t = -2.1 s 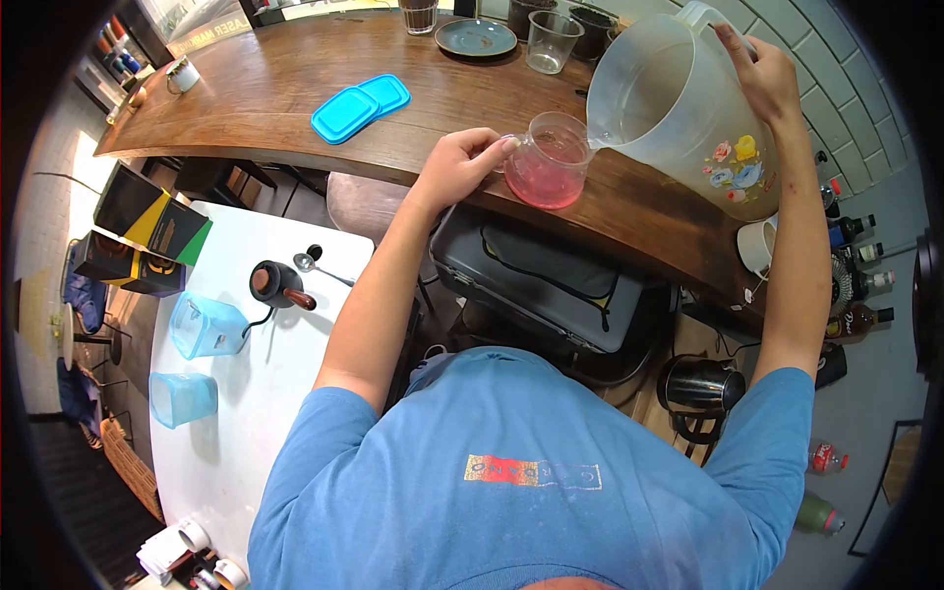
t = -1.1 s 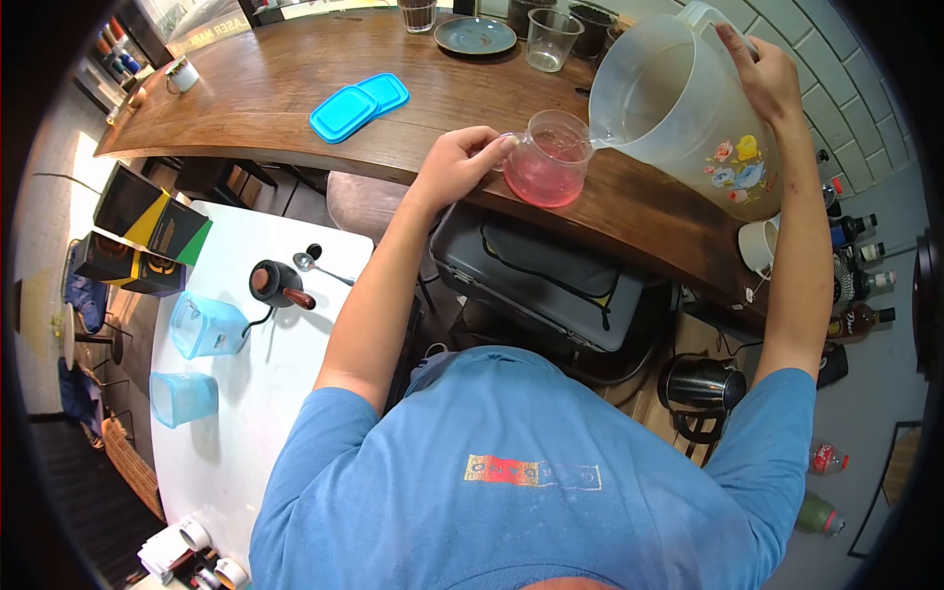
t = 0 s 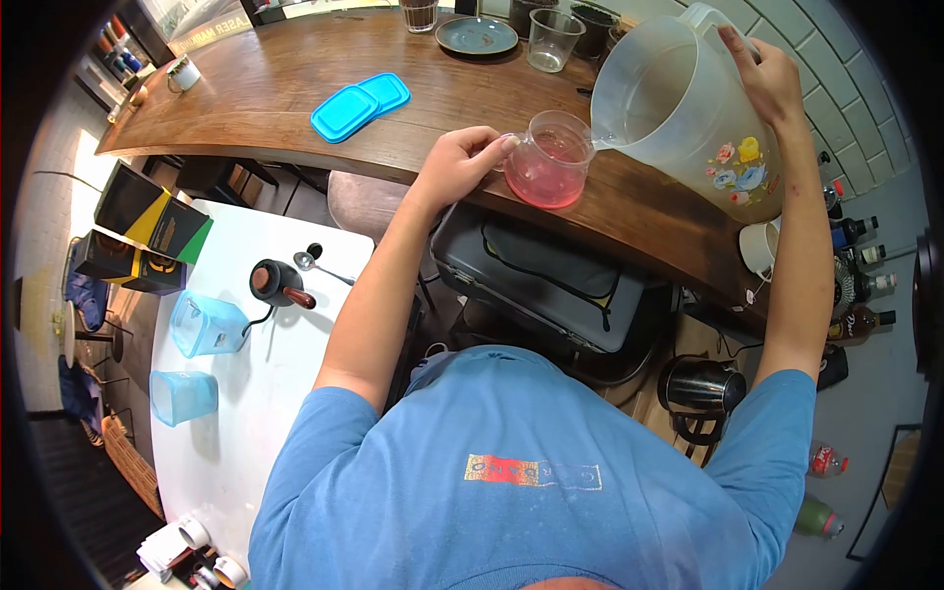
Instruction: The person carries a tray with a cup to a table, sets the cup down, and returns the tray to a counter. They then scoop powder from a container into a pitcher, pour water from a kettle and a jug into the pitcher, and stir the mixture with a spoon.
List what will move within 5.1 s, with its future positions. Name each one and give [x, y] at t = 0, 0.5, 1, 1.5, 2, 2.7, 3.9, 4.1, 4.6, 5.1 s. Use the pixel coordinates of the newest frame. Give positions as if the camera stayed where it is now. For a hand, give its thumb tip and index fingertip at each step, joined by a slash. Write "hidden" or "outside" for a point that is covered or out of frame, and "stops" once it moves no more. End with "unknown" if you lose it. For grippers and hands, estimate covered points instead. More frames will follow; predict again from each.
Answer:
right hand: [720, 27]/[743, 65] [720, 28]/[740, 63] [719, 28]/[741, 65] [719, 27]/[740, 62] [720, 28]/[743, 66] [721, 30]/[743, 65] [724, 29]/[744, 64] [723, 32]/[745, 65] [730, 35]/[746, 72] [770, 66]/[758, 93]

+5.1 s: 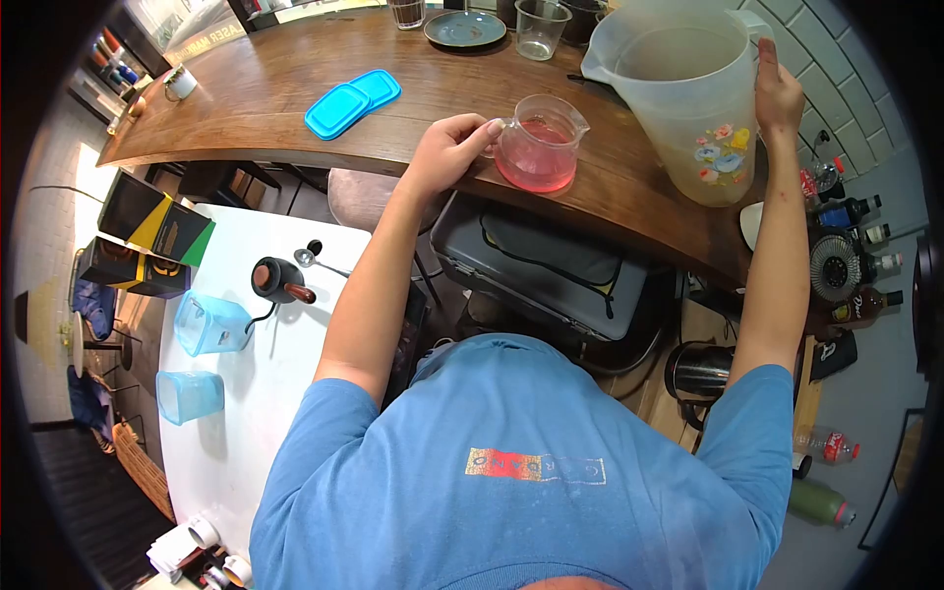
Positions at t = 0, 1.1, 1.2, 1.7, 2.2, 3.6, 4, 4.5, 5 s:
large translucent plastic jug with flower print: [690, 100] [703, 116] stops
small glass pitcher of pink liquid: [540, 145] [577, 144] [582, 142] [604, 132] [593, 128] [578, 123] [516, 163] [413, 330] [273, 511]
left hand: [496, 121]/[499, 135] [529, 138]/[528, 164] [538, 142]/[538, 166] [582, 158]/[589, 163] [492, 143]/[495, 151] [394, 175]/[402, 177] [402, 259]/[410, 257] [341, 446]/[346, 435] [291, 558]/[293, 550]
right hand: [757, 39]/[748, 68] [770, 151]/[778, 149] [761, 178]/[784, 181] [671, 190]/[676, 187] [571, 205]/[591, 165] [612, 109]/[600, 96] [542, 126]/[523, 96] [405, 271]/[373, 238] [248, 486]/[227, 458]

